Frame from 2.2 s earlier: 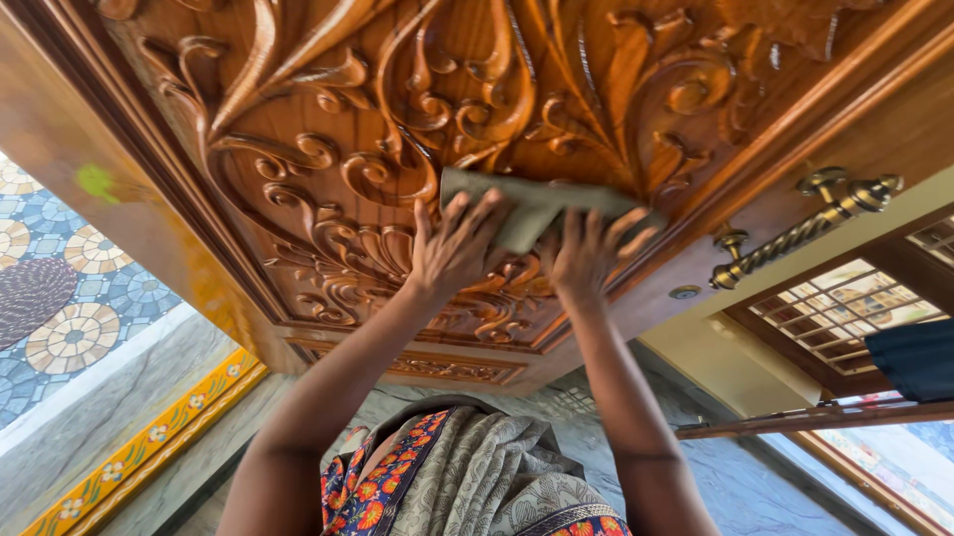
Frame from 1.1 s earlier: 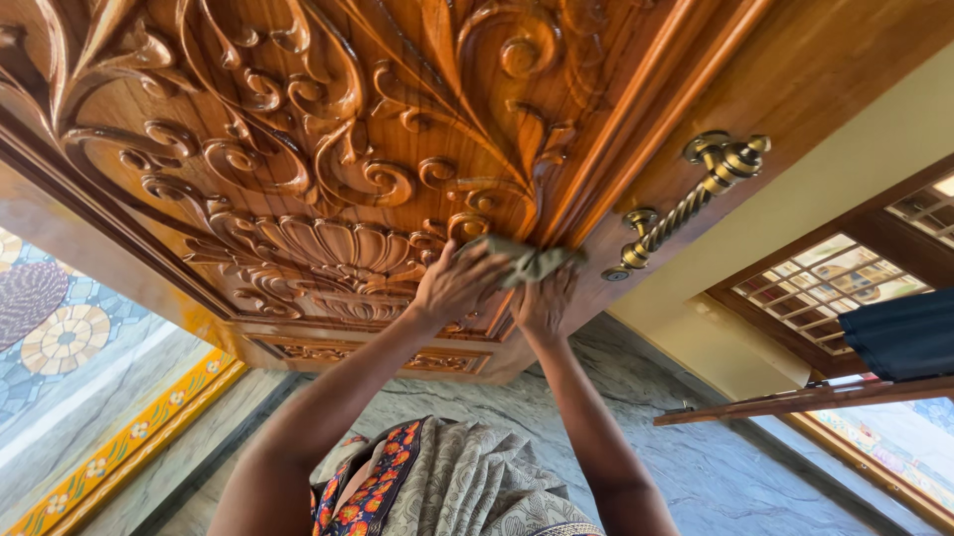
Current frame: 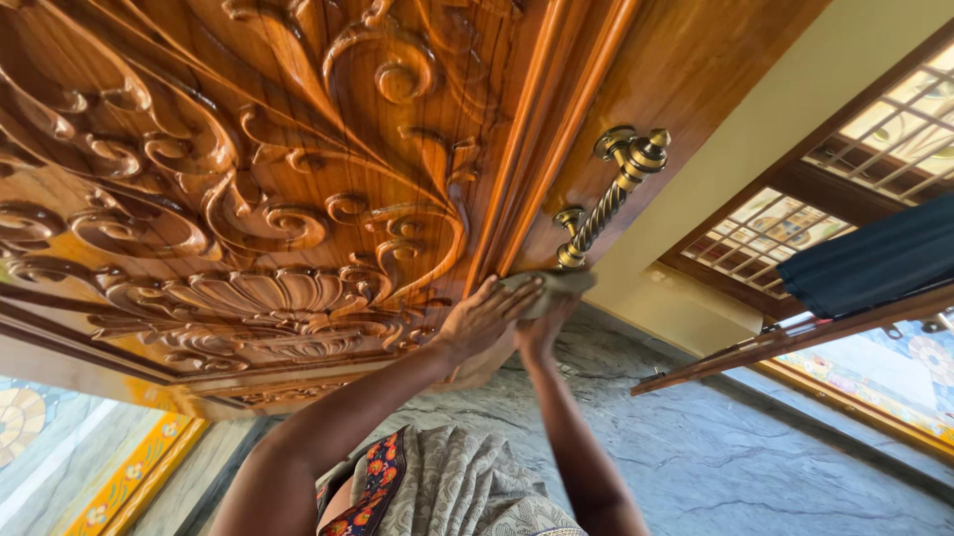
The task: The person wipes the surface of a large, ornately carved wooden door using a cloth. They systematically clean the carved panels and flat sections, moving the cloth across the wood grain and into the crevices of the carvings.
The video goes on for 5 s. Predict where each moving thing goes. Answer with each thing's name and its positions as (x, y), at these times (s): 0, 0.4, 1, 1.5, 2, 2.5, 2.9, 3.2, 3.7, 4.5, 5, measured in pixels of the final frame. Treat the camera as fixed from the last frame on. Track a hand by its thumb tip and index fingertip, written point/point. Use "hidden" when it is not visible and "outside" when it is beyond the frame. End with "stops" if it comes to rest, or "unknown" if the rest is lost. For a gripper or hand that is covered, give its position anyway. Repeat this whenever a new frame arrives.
grey-green cleaning cloth: (546, 287) (599, 207) (643, 74) (478, 95) (21, 77) outside outside (8, 284) (230, 360) (271, 309) (321, 312)
left hand: (504, 311)/(540, 289) (515, 309)/(542, 266) (523, 266)/(498, 185) (424, 226)/(405, 153) outside outside outside (13, 297)/outside (227, 384)/(184, 363) (274, 338)/(272, 306) (326, 339)/(325, 307)
right hand: (536, 294)/(564, 275) (595, 218)/(601, 189) (581, 133)/(654, 37) (428, 168)/(437, 82) (55, 162)/outside outside outside (67, 320)/(6, 290) (279, 367)/(261, 352) (322, 324)/(310, 305) (373, 324)/(370, 302)

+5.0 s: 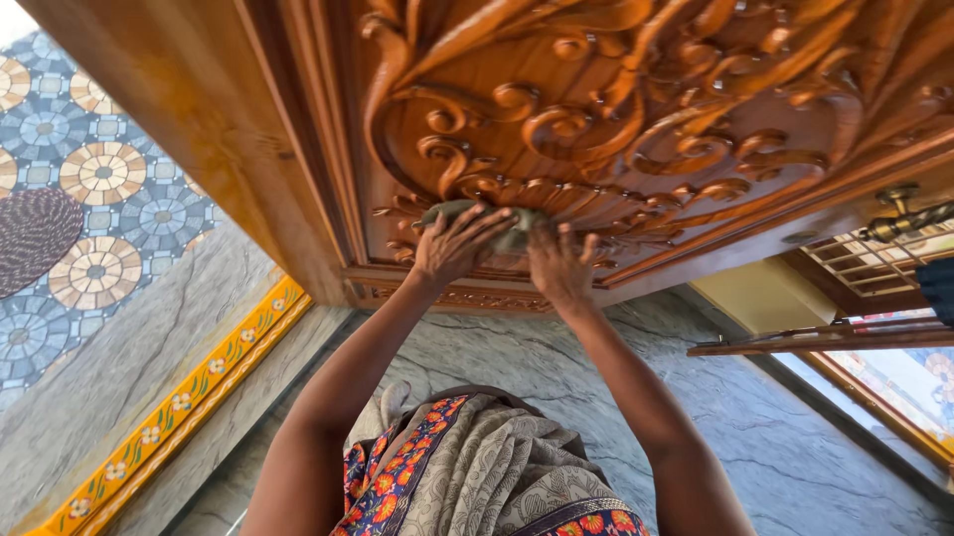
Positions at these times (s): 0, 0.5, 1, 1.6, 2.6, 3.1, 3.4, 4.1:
grey-green cleaning cloth: (489, 225) (560, 232) (729, 175) (622, 247) (644, 257) (604, 268) (572, 269) (399, 209)
left hand: (495, 253)/(512, 219) (550, 258)/(583, 232) (721, 208)/(765, 171) (610, 266)/(642, 243) (619, 273)/(658, 266) (555, 286)/(587, 276) (530, 303)/(553, 276) (363, 244)/(362, 222)
right hand: (531, 246)/(533, 224) (582, 265)/(579, 246) (761, 213)/(770, 186) (640, 282)/(643, 255) (636, 281)/(661, 257) (601, 293)/(607, 267) (573, 290)/(563, 266) (409, 229)/(379, 214)

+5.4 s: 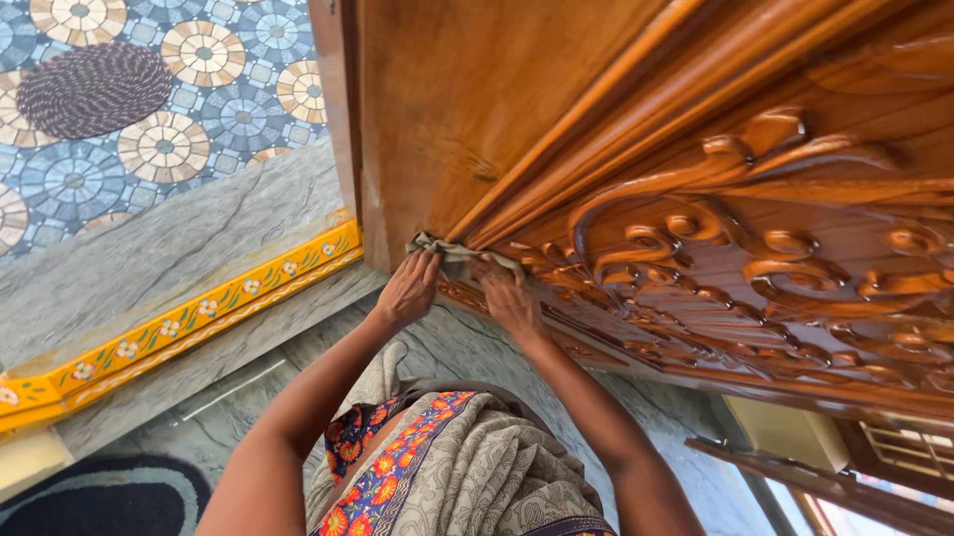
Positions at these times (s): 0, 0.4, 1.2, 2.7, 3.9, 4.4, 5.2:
grey-green cleaning cloth: (459, 258) (500, 265) (565, 311) (692, 350) (699, 357) (843, 366) (680, 349)
left hand: (433, 282)/(440, 250) (478, 287)/(496, 265) (534, 315)/(547, 309) (676, 356)/(700, 366) (650, 364)/(679, 359) (801, 377)/(849, 368) (634, 351)/(667, 350)
right hand: (491, 284)/(474, 261) (511, 296)/(510, 277) (573, 341)/(588, 326) (689, 359)/(703, 358) (689, 359)/(719, 362) (824, 365)/(877, 376) (663, 354)/(703, 355)

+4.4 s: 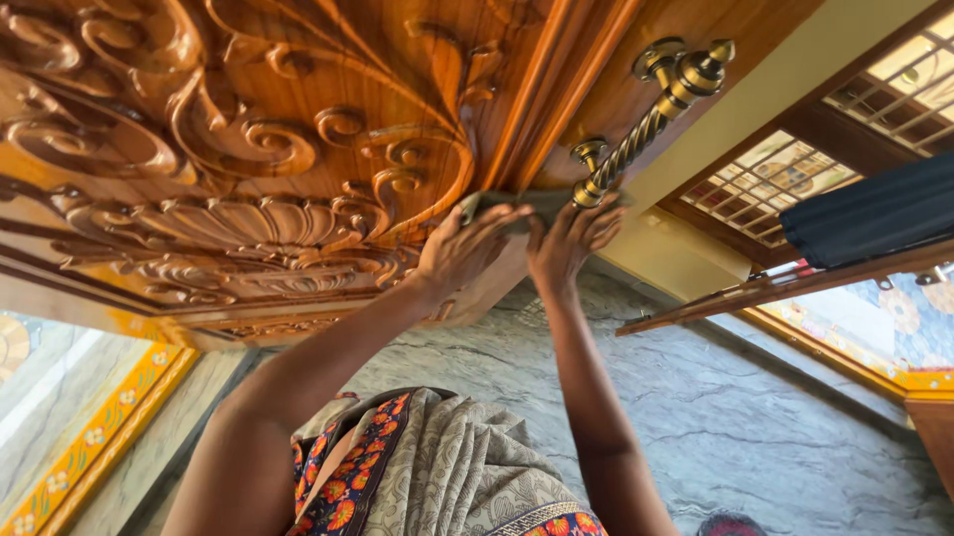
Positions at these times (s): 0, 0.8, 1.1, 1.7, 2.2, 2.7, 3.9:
grey-green cleaning cloth: (534, 207) (465, 275) (436, 275) (300, 247) outside outside (476, 150)
left hand: (500, 242)/(518, 208) (431, 301)/(461, 281) (394, 298)/(417, 272) (275, 282)/(260, 246) outside (42, 167)/outside (455, 211)/(480, 166)
right hand: (534, 215)/(579, 194) (441, 290)/(486, 266) (435, 301)/(443, 269) (312, 276)/(287, 238) outside (9, 94)/outside (493, 174)/(497, 152)

